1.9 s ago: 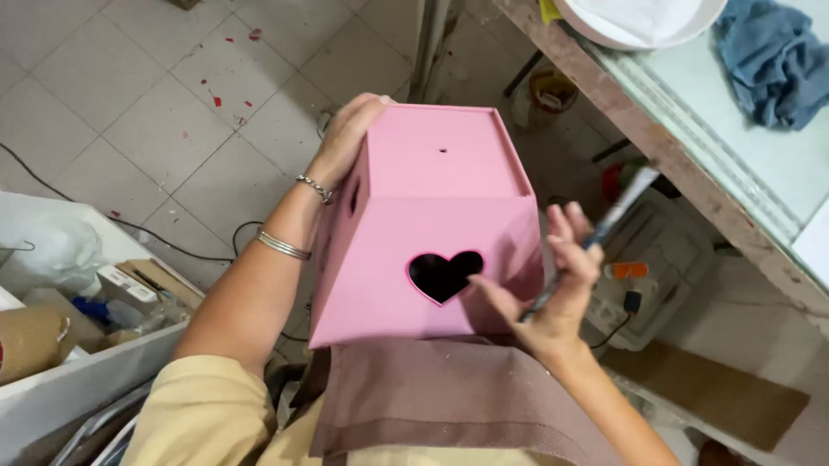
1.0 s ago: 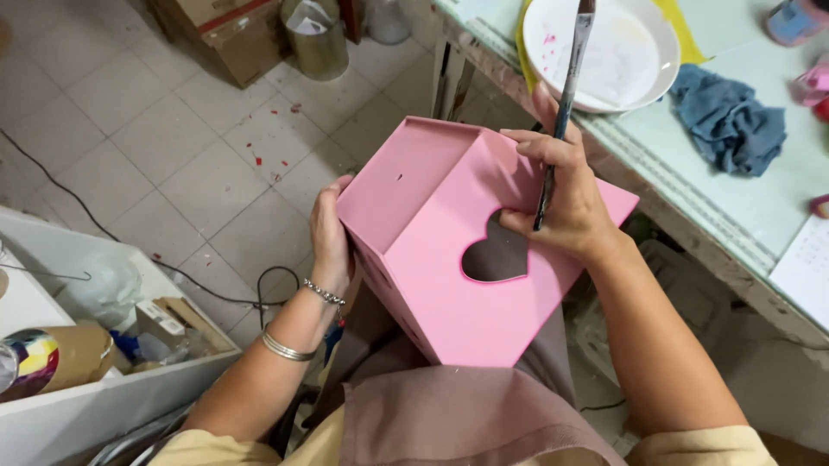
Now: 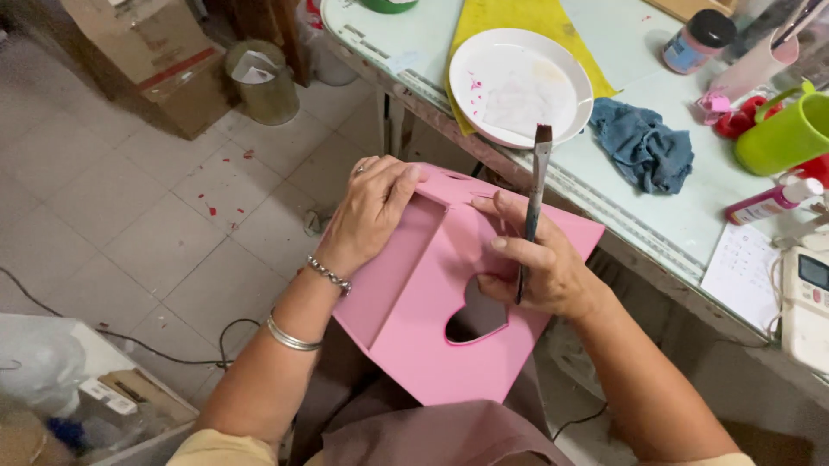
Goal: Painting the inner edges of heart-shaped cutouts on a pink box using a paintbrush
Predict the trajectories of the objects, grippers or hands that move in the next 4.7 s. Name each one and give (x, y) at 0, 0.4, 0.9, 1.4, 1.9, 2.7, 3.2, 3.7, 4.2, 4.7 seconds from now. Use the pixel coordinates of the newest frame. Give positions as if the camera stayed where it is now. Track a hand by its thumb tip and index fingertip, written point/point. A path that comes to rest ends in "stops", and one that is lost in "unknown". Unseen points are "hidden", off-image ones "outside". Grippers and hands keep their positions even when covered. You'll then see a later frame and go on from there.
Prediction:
pink box with heart cutouts: (456, 278) (422, 253) (423, 251) (424, 248) (424, 248) (423, 246) (420, 244) (395, 248) stops
paintbrush: (532, 214) (574, 291) (576, 232) (552, 238) (550, 237) (542, 257) (539, 274) (501, 290) (504, 305) (499, 300)
left hand: (415, 171)/(422, 186) (372, 173)/(391, 176) (391, 172)/(409, 165) (393, 171)/(411, 164) (394, 170)/(410, 164) (389, 168)/(407, 161) (384, 170)/(404, 162) (338, 187)/(365, 173) stops
right hand: (470, 273)/(485, 243) (608, 318)/(620, 251) (549, 231)/(544, 222) (496, 221)/(506, 221) (492, 221)/(501, 222) (486, 233)/(497, 227) (480, 254)/(484, 254) (460, 278)/(466, 260) (450, 294)/(453, 283) (447, 282)/(446, 284)

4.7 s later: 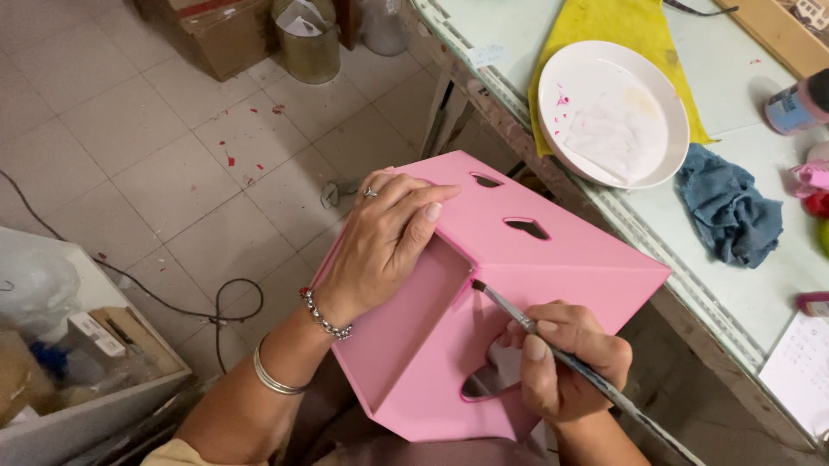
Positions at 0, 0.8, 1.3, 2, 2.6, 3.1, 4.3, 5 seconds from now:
paintbrush: (589, 375) (583, 381) (567, 390) (554, 395) (509, 429) (531, 409) (585, 379) (583, 377)
right hand: (530, 339)/(522, 335) (527, 347)/(538, 334) (517, 362)/(521, 351) (514, 373)/(527, 357) (476, 414)/(484, 405) (498, 391)/(509, 374) (525, 340)/(533, 332) (536, 339)/(553, 332)

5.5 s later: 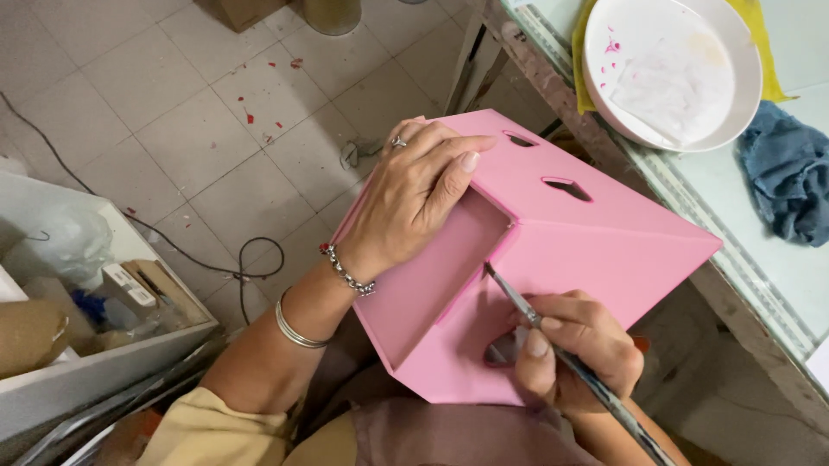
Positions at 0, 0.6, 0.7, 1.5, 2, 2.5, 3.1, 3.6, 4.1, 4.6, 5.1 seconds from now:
paintbrush: (583, 371) (520, 410) (512, 415) (501, 429) (503, 424) (517, 413) (506, 421) (497, 427) (480, 439) (675, 420) (783, 45)
left hand: (470, 162)/(495, 145) (469, 166)/(495, 147) (469, 165)/(496, 145) (473, 164)/(498, 147) (473, 163)/(499, 143) (472, 161)/(500, 143) (474, 163)/(499, 141) (477, 161)/(499, 143) (479, 161)/(501, 147) (480, 154)/(511, 137) (478, 148)/(503, 136)
right hand: (536, 337)/(542, 330) (488, 393)/(499, 382) (481, 400)/(495, 389) (472, 413)/(484, 404) (474, 407)/(483, 397) (487, 391)/(496, 386) (478, 402)/(490, 395) (474, 416)/(484, 402) (457, 426)/(467, 417) (649, 405)/(671, 402) (720, 43)/(719, 32)

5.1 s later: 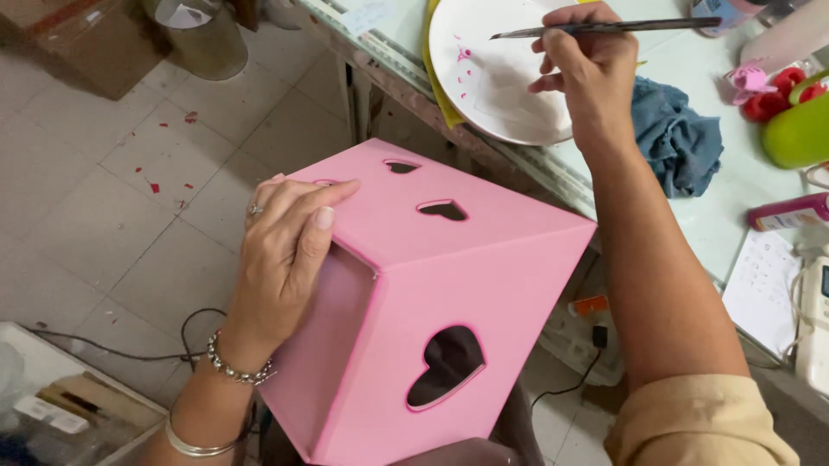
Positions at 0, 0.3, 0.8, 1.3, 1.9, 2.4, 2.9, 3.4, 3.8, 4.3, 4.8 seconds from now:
pink box with heart cutouts: (408, 298) (408, 283) (409, 279) (399, 288) (396, 309) stops
paintbrush: (605, 27) (579, 31) (571, 32) (605, 28) (547, 357) (552, 354) (552, 351) (552, 348) (553, 344) (548, 357) (534, 370)
right hand: (551, 35)/(548, 24) (531, 42)/(527, 37) (525, 41)/(521, 39) (586, 22)/(590, 29) (492, 328)/(501, 311) (481, 317)/(486, 301) (484, 314)/(482, 301) (486, 311)/(491, 294) (483, 309)/(482, 292) (475, 328)/(468, 327) (467, 350)/(468, 333)

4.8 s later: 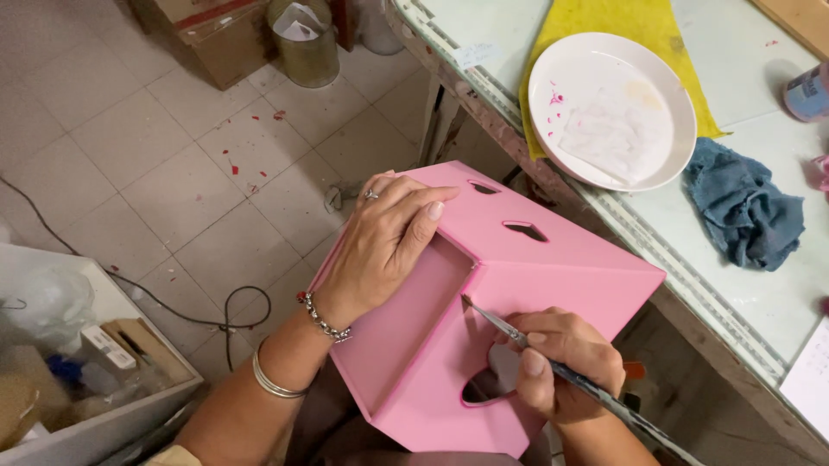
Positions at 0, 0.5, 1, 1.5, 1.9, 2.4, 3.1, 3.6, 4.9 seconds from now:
pink box with heart cutouts: (473, 303) (472, 302) (475, 300) (470, 299) (472, 299) (472, 295) (469, 292) (470, 292) (490, 291)
paintbrush: (593, 388) (569, 399) (567, 394) (552, 398) (557, 395) (499, 437) (463, 456) outside outside
right hand: (530, 356)/(531, 342) (522, 372)/(524, 361) (522, 366)/(518, 353) (515, 378)/(519, 360) (522, 374)/(531, 356) (475, 432)/(480, 419) (449, 463)/(463, 446) outside outside

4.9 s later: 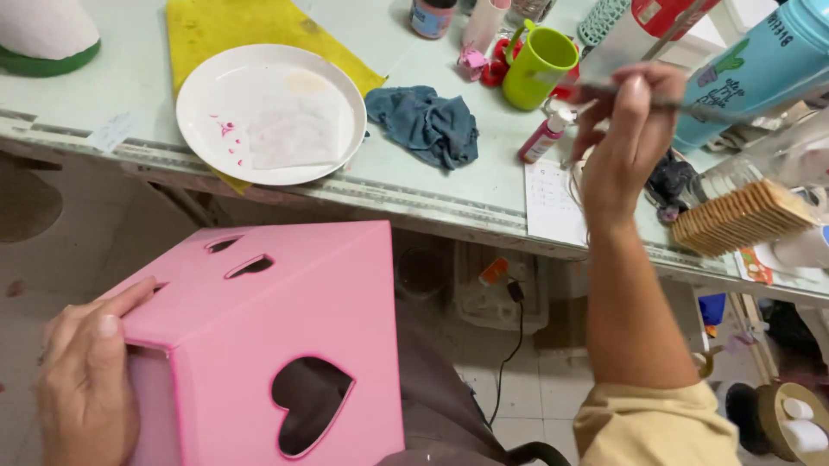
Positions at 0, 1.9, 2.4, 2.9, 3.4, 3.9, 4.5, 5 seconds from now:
pink box with heart cutouts: (253, 349) (247, 369) (251, 350) (241, 357) (235, 353) (212, 342) (215, 332) (216, 330)
paintbrush: (648, 101) hidden (458, 151) (492, 139) (458, 80) (286, 52) (257, 76) (258, 76)
left hand: (103, 323)/(146, 291) (88, 321)/(138, 281) (93, 311)/(139, 277) (92, 317)/(141, 280) (102, 315)/(141, 281) (87, 308)/(131, 274) (96, 296)/(135, 265) (95, 297)/(132, 265)
right hand: (632, 82)/(609, 88) outside/(580, 7) (457, 156)/(458, 154) (500, 139)/(500, 139) (469, 78)/(459, 46) (273, 65)/(280, 68) (268, 69)/(281, 85) (271, 74)/(278, 92)

